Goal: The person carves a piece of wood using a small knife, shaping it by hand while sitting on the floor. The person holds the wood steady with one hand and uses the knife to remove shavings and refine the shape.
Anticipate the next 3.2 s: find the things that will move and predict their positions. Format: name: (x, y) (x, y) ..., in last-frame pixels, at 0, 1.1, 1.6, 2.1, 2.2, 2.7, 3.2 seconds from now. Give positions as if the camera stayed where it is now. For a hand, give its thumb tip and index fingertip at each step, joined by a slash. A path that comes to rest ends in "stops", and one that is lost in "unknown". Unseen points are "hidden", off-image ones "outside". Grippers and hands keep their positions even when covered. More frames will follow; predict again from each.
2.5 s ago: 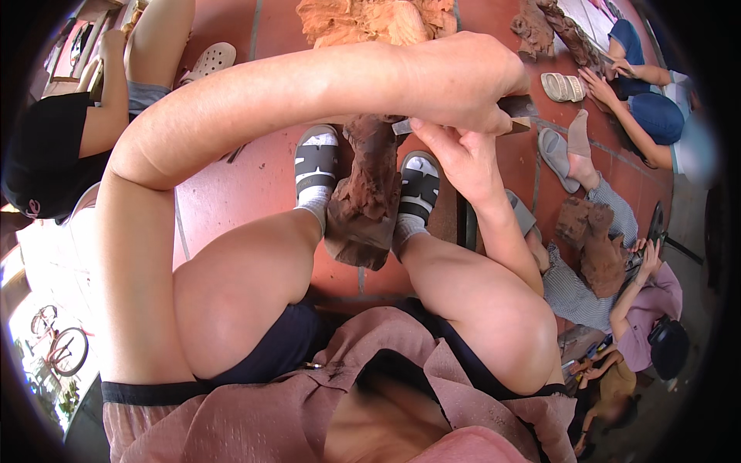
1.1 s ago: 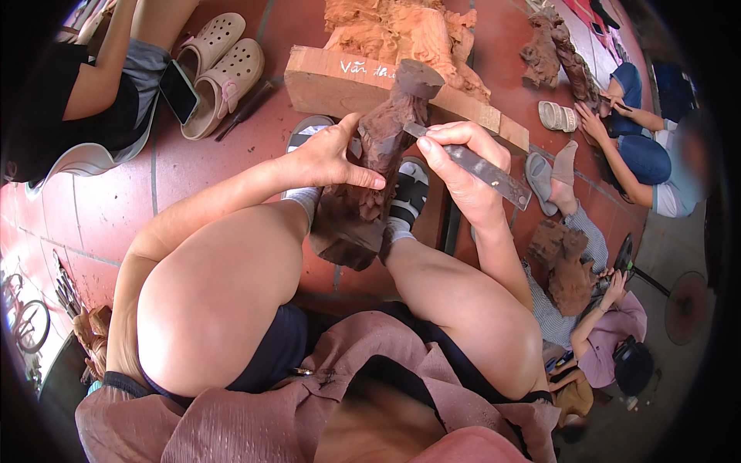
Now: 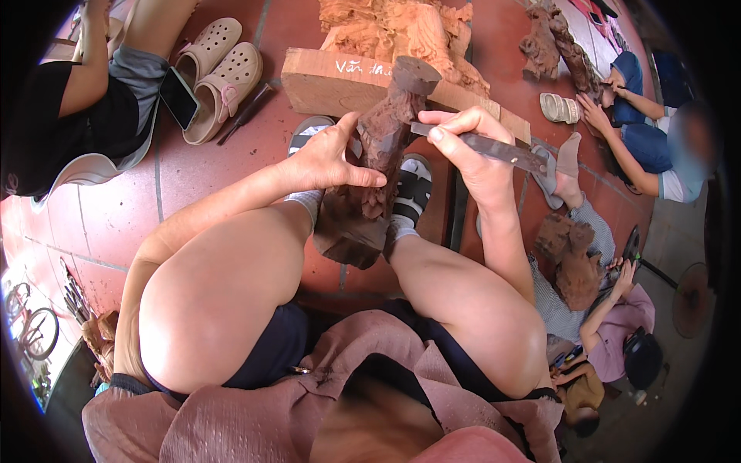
flat metal carving knife: (479, 145) (477, 144) (489, 147) (461, 159) (458, 157) (470, 164) (472, 164)
right hand: (435, 134)/(439, 131) (429, 131)/(439, 131) (442, 129)/(452, 130) (421, 145)/(431, 140) (422, 145)/(432, 141) (431, 150)/(442, 148) (432, 150)/(441, 152)

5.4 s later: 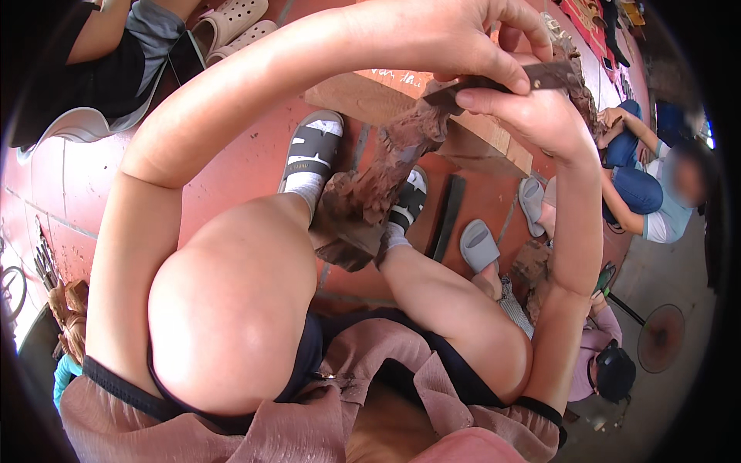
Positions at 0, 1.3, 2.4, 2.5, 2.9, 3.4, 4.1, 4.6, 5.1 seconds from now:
flat metal carving knife: (505, 81) (483, 75) (499, 60) (490, 57) (476, 65) (482, 72) (482, 57) (480, 49) (484, 64)
left hand: (520, 79)/(532, 51) (469, 93)/(499, 78) (489, 69)/(502, 51) (482, 73)/(489, 55) (477, 80)/(478, 65) (472, 85)/(483, 69) (495, 76)/(481, 53) (491, 68)/(480, 48) (490, 88)/(484, 69)
right hand: (462, 89)/(452, 71) (453, 107)/(450, 88) (458, 93)/(461, 75) (449, 98)/(451, 75) (443, 100)/(444, 78) (445, 109)/(441, 88) (447, 106)/(448, 88) (449, 99)/(447, 78) (450, 112)/(451, 89)

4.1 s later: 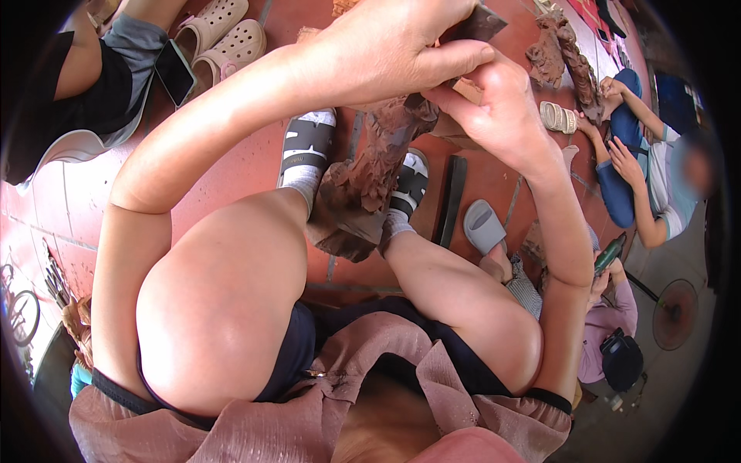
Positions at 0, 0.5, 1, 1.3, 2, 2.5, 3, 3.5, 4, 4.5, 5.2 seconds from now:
flat metal carving knife: (468, 32) (465, 24) (471, 39) (485, 22) (435, 37) (415, 49) (448, 28) (449, 39) (424, 18) (420, 15) (434, 39)
left hand: (483, 51)/(466, 27) (477, 43)/(465, 23) (479, 64)/(471, 44) (497, 42)/(505, 27) (440, 25)/(456, 22) (415, 16)/(426, 15) (472, 4)/outside (481, 30)/(467, 34) (443, 22)/(429, 26) (450, 23)/(434, 24) (451, 58)/(452, 43)
right hand: (436, 86)/(436, 68) (438, 79)/(434, 58) (440, 92)/(439, 68) (455, 71)/(459, 54) (435, 75)/(447, 60) (424, 68)/(439, 62) (444, 53)/(455, 44) (434, 73)/(444, 59) (433, 66)/(443, 58) (429, 66)/(437, 57) (439, 82)/(440, 69)

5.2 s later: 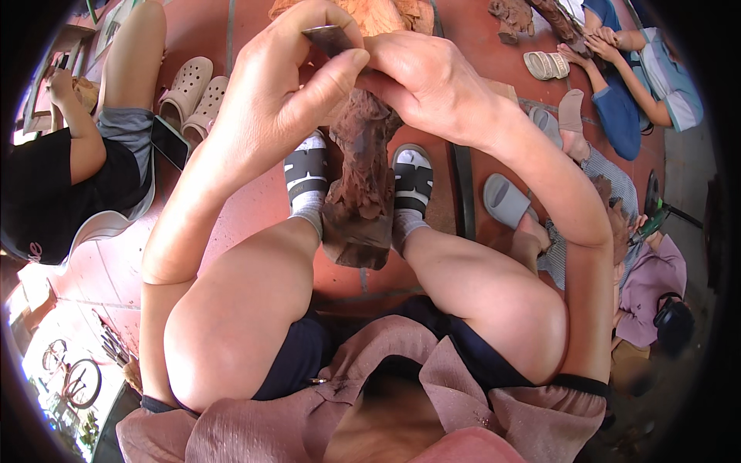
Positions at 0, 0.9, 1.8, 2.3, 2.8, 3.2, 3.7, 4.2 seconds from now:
flat metal carving knife: (337, 44) (506, 49) (414, 152) (423, 141) (432, 128) (420, 115) (426, 134) (427, 142)
left hand: (352, 56)/(354, 40) (343, 139)/(356, 99) (337, 179)/(328, 174) (352, 173)/(341, 165) (352, 128)/(331, 127) (351, 146)/(325, 138) (350, 150)/(324, 147) (349, 154)/(320, 153)
right hand: (367, 80)/(361, 68) (478, 62)/(480, 50) (401, 134)/(403, 121) (402, 117)/(405, 105) (406, 112)/(411, 110) (403, 103)/(407, 103) (400, 108)/(405, 104) (401, 116)/(407, 110)

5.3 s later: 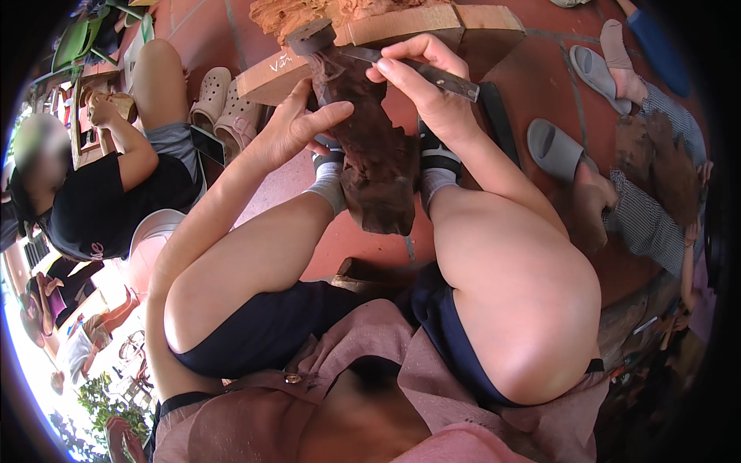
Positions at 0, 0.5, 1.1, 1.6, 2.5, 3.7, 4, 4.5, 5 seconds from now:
flat metal carving knife: (417, 71) (404, 64) (467, 49) (448, 55) (440, 87) (298, 12) (304, 13) (296, 10) outside
dark brown wooden statue: (364, 132) (366, 131) (363, 132) (338, 144) (354, 128) (330, 129) stops
left hand: (353, 105)/(329, 80) (353, 105)/(330, 82) (351, 107)/(327, 83) (317, 122)/(317, 94) (322, 96)/(312, 75) outside outside (274, 16)/outside (273, 12)/outside
right hand: (382, 64)/(384, 58) (369, 57)/(371, 55) (436, 39)/(428, 37) (423, 43)/(412, 32) (407, 84)/(413, 73) (308, 24)/(301, 9) (315, 30)/(298, 21) (306, 32)/(296, 26) (319, 30)/(318, 23)

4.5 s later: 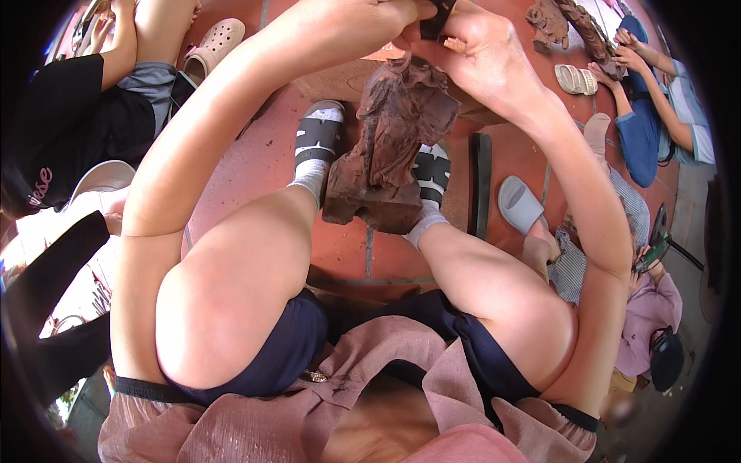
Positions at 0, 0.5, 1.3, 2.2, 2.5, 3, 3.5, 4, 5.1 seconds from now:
flat metal carving knife: (437, 16) (445, 7) (481, 39) (473, 61) (464, 68) (444, 72) (443, 47) (441, 49) (418, 59)
left hand: (420, 8)/outside (427, 5)/outside (474, 27)/(485, 19) (468, 66)/(515, 57) (448, 74)/(488, 62) (425, 68)/(470, 53) (428, 54)/(466, 39) (427, 57)/(450, 48) (416, 74)/(431, 50)
right hand: (425, 37)/(417, 26) (423, 40)/(421, 32) (448, 69)/(452, 64) (435, 90)/(441, 74) (437, 95)/(447, 83) (429, 97)/(426, 78) (431, 90)/(430, 75) (429, 91)/(427, 77) (426, 95)/(415, 73)

